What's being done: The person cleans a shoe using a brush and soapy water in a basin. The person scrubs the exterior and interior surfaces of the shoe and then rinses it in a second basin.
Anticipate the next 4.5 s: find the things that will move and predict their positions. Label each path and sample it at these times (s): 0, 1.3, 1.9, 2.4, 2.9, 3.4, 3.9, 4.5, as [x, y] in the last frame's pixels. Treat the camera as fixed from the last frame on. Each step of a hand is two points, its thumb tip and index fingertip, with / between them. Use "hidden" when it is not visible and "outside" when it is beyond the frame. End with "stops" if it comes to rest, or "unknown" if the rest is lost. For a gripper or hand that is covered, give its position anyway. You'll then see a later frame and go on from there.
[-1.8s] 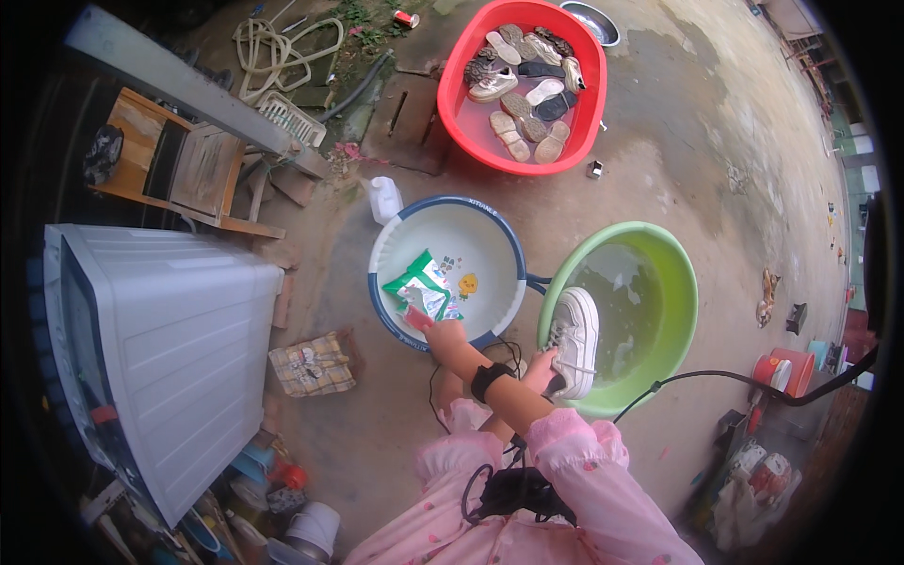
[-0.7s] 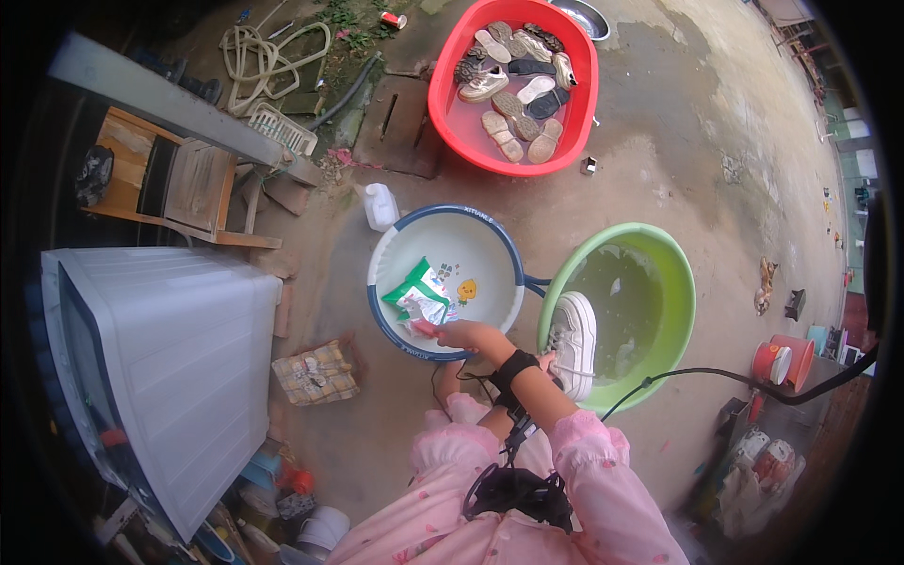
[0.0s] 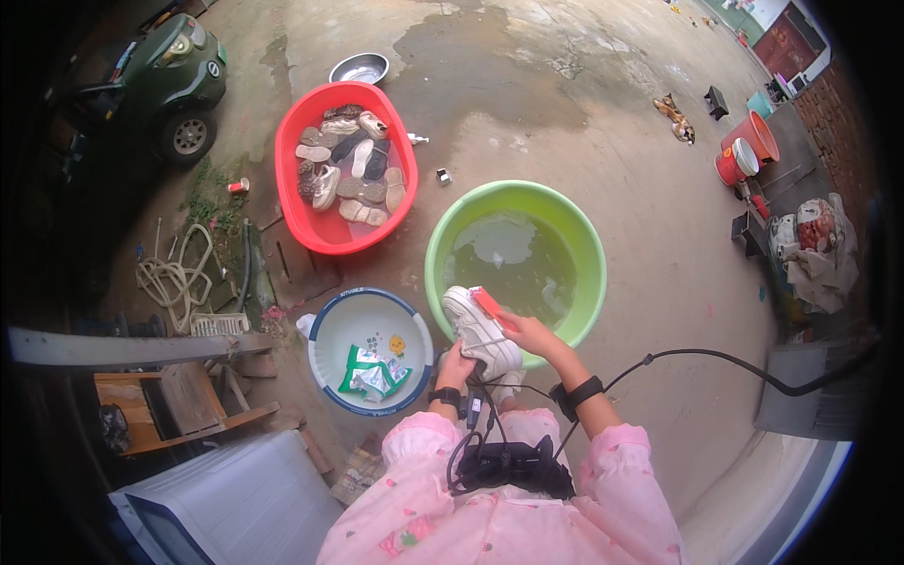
red scrub brush: [489, 305] [477, 318] [468, 320] [470, 329] [473, 332] [471, 335] [485, 342] [484, 343]
left hand: [461, 335]/[470, 328] [459, 343]/[459, 340] [460, 343]/[459, 341] stops
right hand: [502, 329]/[494, 307] [490, 334]/[485, 323] [484, 339]/[478, 325] [487, 342]/[482, 331] [493, 347]/[488, 337] [491, 350]/[485, 339] [505, 358]/[496, 345] [507, 357]/[494, 342]

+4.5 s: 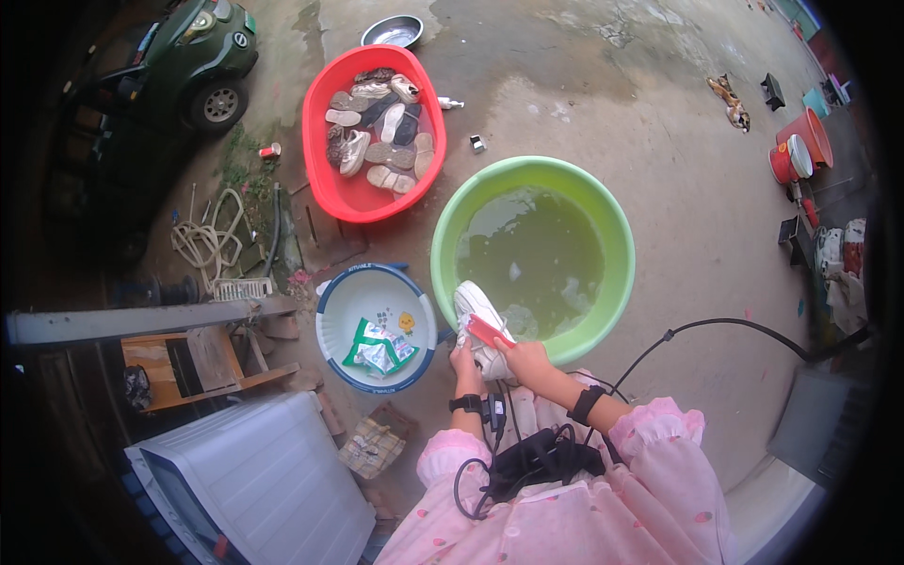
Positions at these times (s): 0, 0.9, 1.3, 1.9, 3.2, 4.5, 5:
white sneaker: [485, 330] [490, 332] [489, 331] [486, 331] [493, 321] [507, 295] [548, 327]
red scrub brush: [487, 333] [488, 297] [489, 301] [475, 294] [480, 316] [550, 272] [592, 336]
right hand: [510, 352]/[498, 333] [507, 325]/[499, 305] [508, 325]/[500, 307] [490, 314]/[486, 304] [496, 342]/[492, 329] [551, 300]/[554, 280] [573, 363]/[588, 344]

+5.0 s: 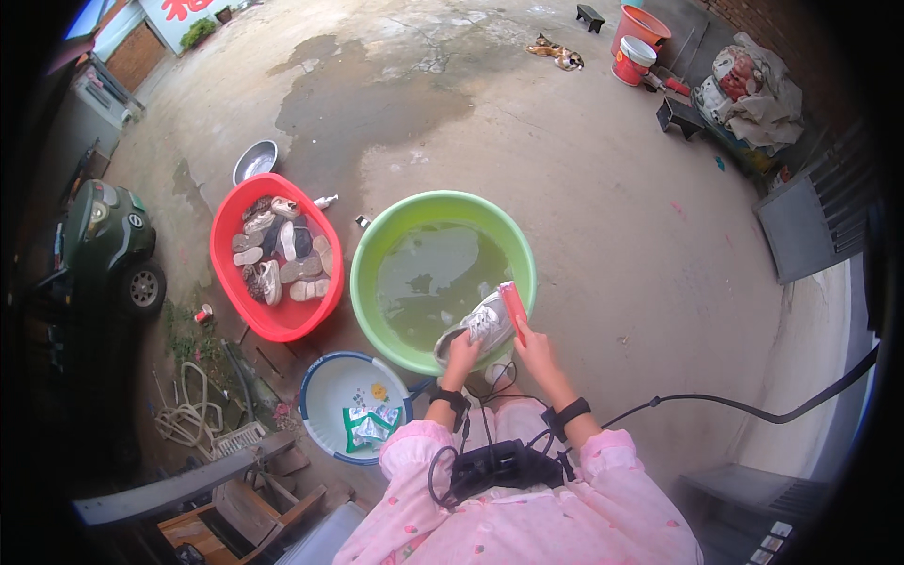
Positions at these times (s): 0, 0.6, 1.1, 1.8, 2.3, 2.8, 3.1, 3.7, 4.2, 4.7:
white sneaker: [480, 326] [486, 346] [478, 346] [472, 345] [473, 344] [479, 344] stops
red scrub brush: [514, 308] [513, 342] [511, 342] [511, 344] [514, 350] [517, 347] [506, 332] [515, 345] stops
left hand: [480, 340]/[476, 329] [486, 349]/[469, 344] [481, 352]/[462, 346] [477, 351]/[459, 349] [475, 348]/[460, 349] [479, 351]/[467, 353] [480, 349]/[470, 350] stops
right hand: [515, 338]/[517, 316] [520, 374]/[518, 352] [522, 370]/[519, 348] [530, 377]/[526, 355] [531, 379]/[525, 360] [527, 373]/[524, 354] [519, 363]/[516, 344] [527, 374]/[524, 354] stops

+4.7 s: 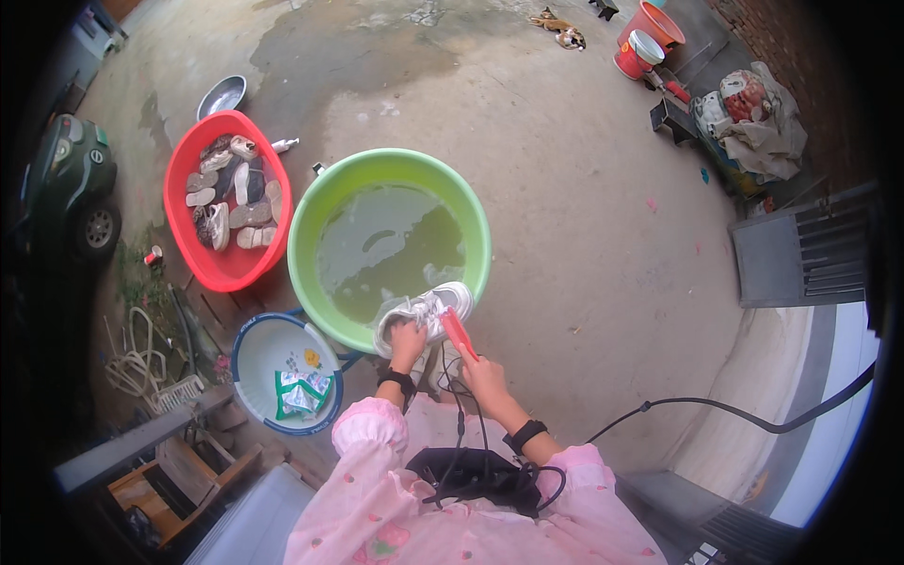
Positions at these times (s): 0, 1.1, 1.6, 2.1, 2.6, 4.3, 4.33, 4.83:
white sneaker: [424, 315] [419, 311] [408, 300] [405, 315] [404, 317] [406, 322] [405, 322] [399, 323]
red scrub brush: [456, 333] [448, 330] [452, 299] [398, 329] [389, 335] [402, 335] [398, 333] [432, 332]
left hand: [424, 325]/[414, 324] [408, 301]/[414, 300] [404, 319]/[404, 314] [404, 336]/[402, 334] [400, 342]/[396, 341] [390, 340]/[388, 338] [390, 340]/[388, 338] [386, 331]/[382, 332]
right hand: [466, 364]/[464, 341] [451, 359]/[450, 340] [455, 331]/[456, 307] [417, 352]/[411, 334] [402, 359]/[399, 345] [415, 358]/[408, 344] [410, 356]/[404, 343] [449, 359]/[441, 341]

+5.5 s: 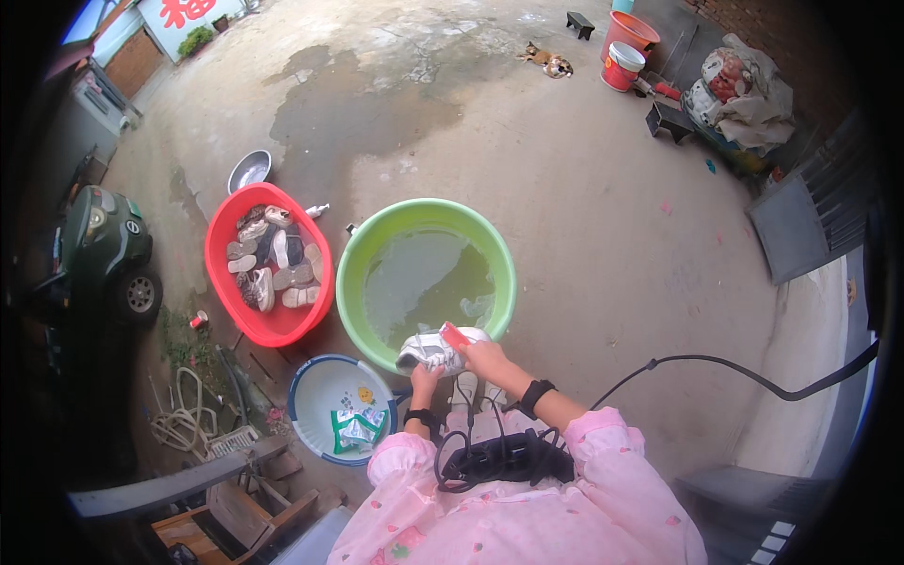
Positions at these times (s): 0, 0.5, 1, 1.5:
red scrub brush: [455, 338] [466, 337] [457, 332] [479, 335]
left hand: [444, 364]/[431, 358] [434, 357]/[427, 354] [420, 358]/[415, 352] [428, 370]/[417, 363]
right hand: [469, 358]/[469, 353] [483, 351]/[470, 339] [477, 339]/[468, 335] [506, 342]/[489, 331]

